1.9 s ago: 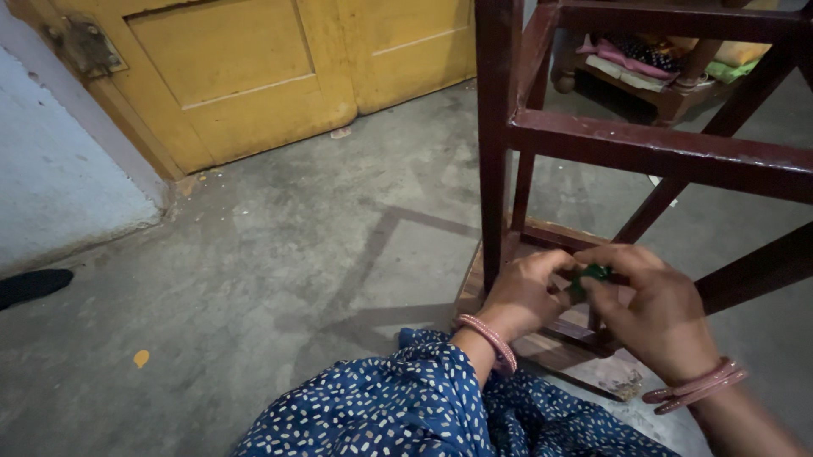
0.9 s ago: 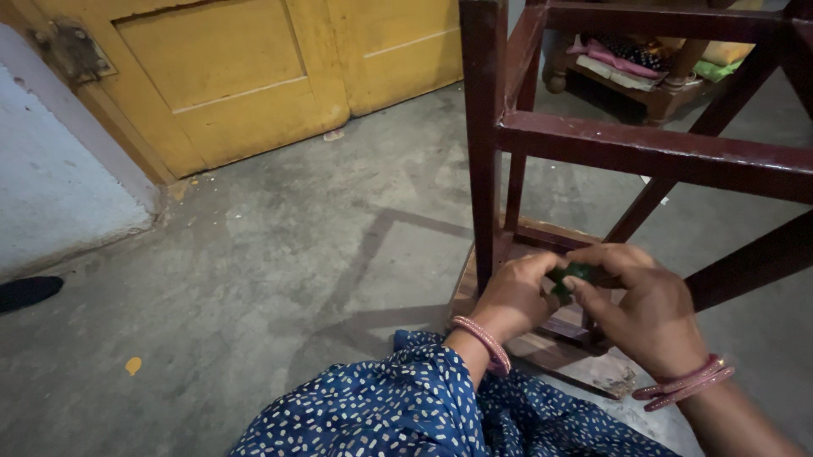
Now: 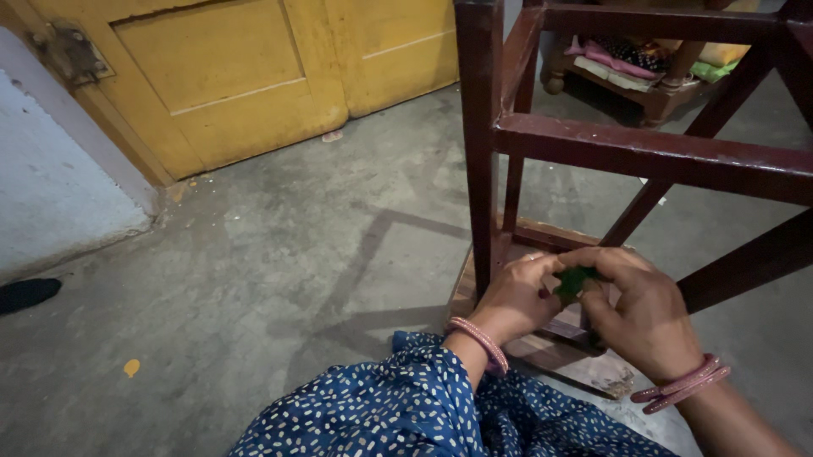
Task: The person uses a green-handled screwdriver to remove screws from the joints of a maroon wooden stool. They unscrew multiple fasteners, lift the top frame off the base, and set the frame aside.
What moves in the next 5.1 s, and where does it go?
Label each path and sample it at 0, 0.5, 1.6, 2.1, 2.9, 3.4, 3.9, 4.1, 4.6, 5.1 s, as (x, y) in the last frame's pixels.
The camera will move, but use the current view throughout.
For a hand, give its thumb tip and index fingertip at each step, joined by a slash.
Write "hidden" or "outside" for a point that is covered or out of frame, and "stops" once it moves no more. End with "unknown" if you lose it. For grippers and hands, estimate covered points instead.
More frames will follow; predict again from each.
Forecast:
green-handled screwdriver: (572, 282) (572, 281) (575, 285) (578, 280) (581, 281) (571, 280) (565, 281) (570, 280) (566, 283) (523, 271)
left hand: (569, 297)/(572, 269) (574, 298)/(574, 268) (570, 303)/(564, 279) (576, 301)/(569, 272) (578, 300)/(574, 274) (570, 299)/(568, 272) (574, 299)/(574, 269) (573, 298)/(570, 273) (576, 305)/(573, 274) (535, 288)/(528, 267)
right hand: (586, 287)/(568, 261) (576, 283)/(569, 263) (568, 283)/(572, 258) (572, 283)/(577, 255) (574, 287)/(573, 264) (576, 285)/(579, 255) (568, 287)/(573, 262) (578, 287)/(574, 258) (579, 277)/(586, 253) (592, 281)/(591, 264)

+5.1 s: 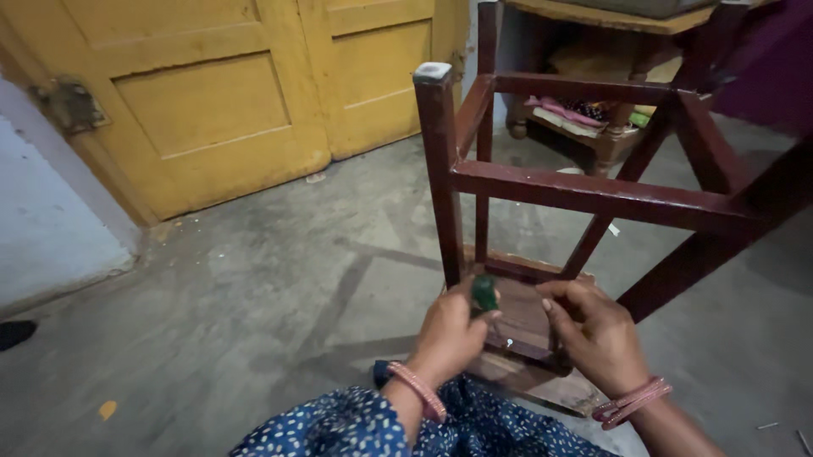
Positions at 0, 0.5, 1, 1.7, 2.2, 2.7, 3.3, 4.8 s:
green-handled screwdriver: (485, 297) (425, 288) (445, 290) (445, 290) (446, 294) (448, 295) (451, 296) (456, 298)
left hand: (495, 311)/(489, 293) (444, 300)/(437, 290) (461, 304)/(452, 295) (461, 302)/(453, 291) (462, 304)/(453, 292) (464, 307)/(455, 297) (466, 307)/(457, 294) (470, 309)/(462, 296)
right hand: (543, 303)/(542, 289) (545, 338)/(539, 325) (516, 356)/(516, 325) (504, 345)/(519, 344) (512, 345)/(507, 340) (506, 350)/(517, 350) (509, 350)/(501, 338) (509, 346)/(496, 329)

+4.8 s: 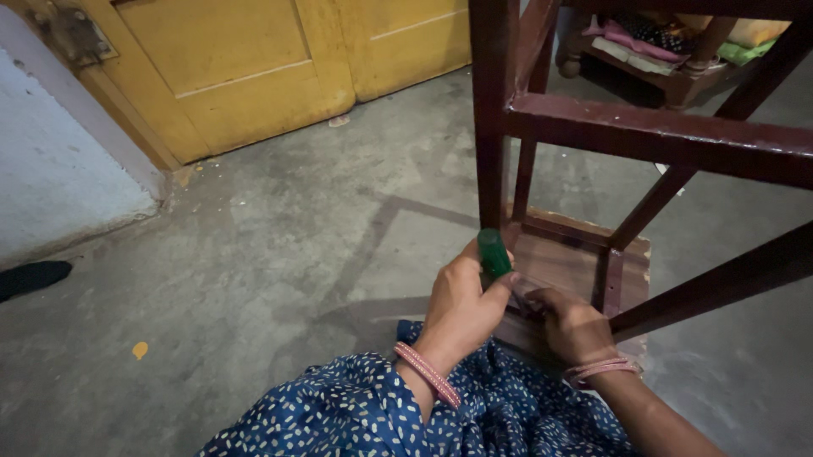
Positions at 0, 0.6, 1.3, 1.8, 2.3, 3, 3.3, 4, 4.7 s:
green-handled screwdriver: (497, 259) (497, 260) (497, 260) (516, 265) (565, 267) (577, 267) stops
left hand: (514, 272)/(505, 258) (513, 275)/(505, 257) (515, 275)/(505, 257) (529, 287)/(514, 260) (568, 288)/(565, 254) (578, 281)/(580, 255) (581, 283)/(579, 257) (583, 283)/(577, 260) (588, 288)/(574, 273)
right hand: (547, 311)/(533, 292) (545, 310)/(531, 297) (543, 311)/(543, 307) (551, 299)/(546, 277) (579, 283)/(574, 257) (585, 284)/(587, 257) (585, 283)/(586, 256) (579, 281)/(586, 253) (576, 263)/(592, 244)

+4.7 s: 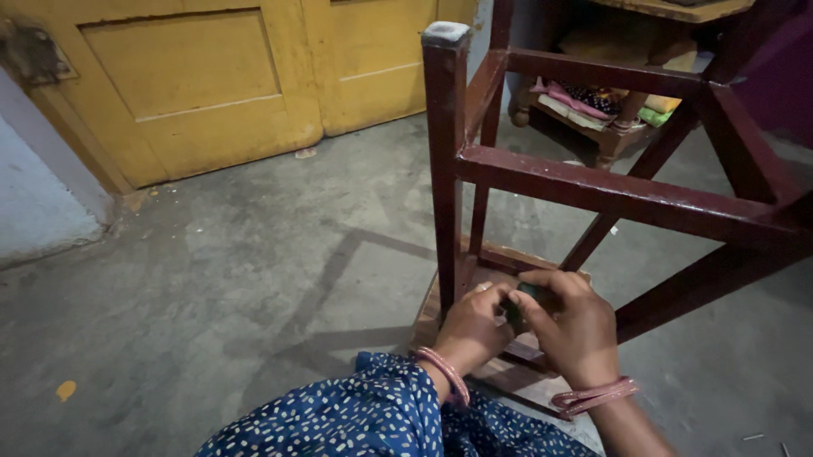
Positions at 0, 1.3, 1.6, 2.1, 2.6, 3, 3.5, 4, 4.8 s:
left hand: (526, 320)/(514, 306) (520, 322)/(518, 302) (521, 320)/(506, 305) (519, 316)/(508, 301) (519, 313)/(504, 304) (518, 308)/(511, 284) (524, 310)/(513, 292) (521, 307)/(508, 294) (526, 305)/(520, 281)
right hand: (514, 297)/(527, 279) (509, 301)/(511, 280) (506, 303)/(524, 281) (506, 299)/(516, 272) (507, 298)/(520, 270) (509, 301)/(528, 254) (512, 301)/(527, 254) (511, 298)/(538, 243) (515, 290)/(532, 248)

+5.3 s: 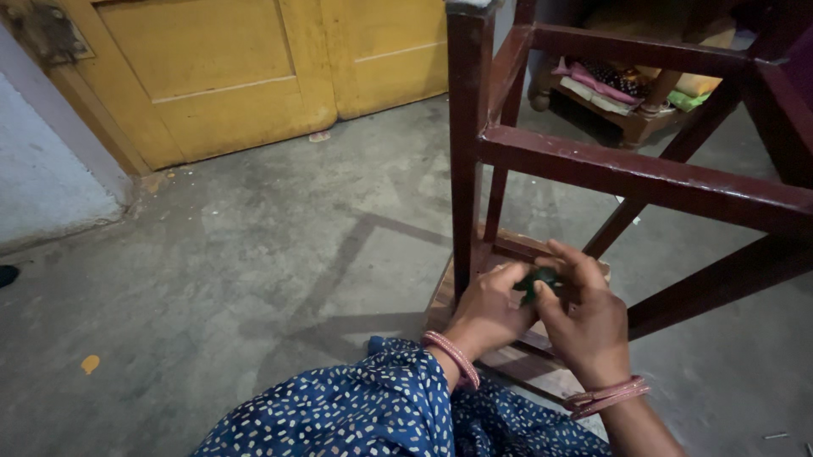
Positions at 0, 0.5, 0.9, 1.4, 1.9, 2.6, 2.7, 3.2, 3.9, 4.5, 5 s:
left hand: (545, 290)/(539, 275) (548, 300)/(541, 282) (542, 293)/(536, 272) (542, 300)/(534, 279) (540, 296)/(528, 276) (545, 298)/(536, 281) (541, 302)/(532, 275) (542, 298)/(527, 281) (542, 303)/(539, 281) (536, 300)/(525, 288) (531, 298)/(531, 275)

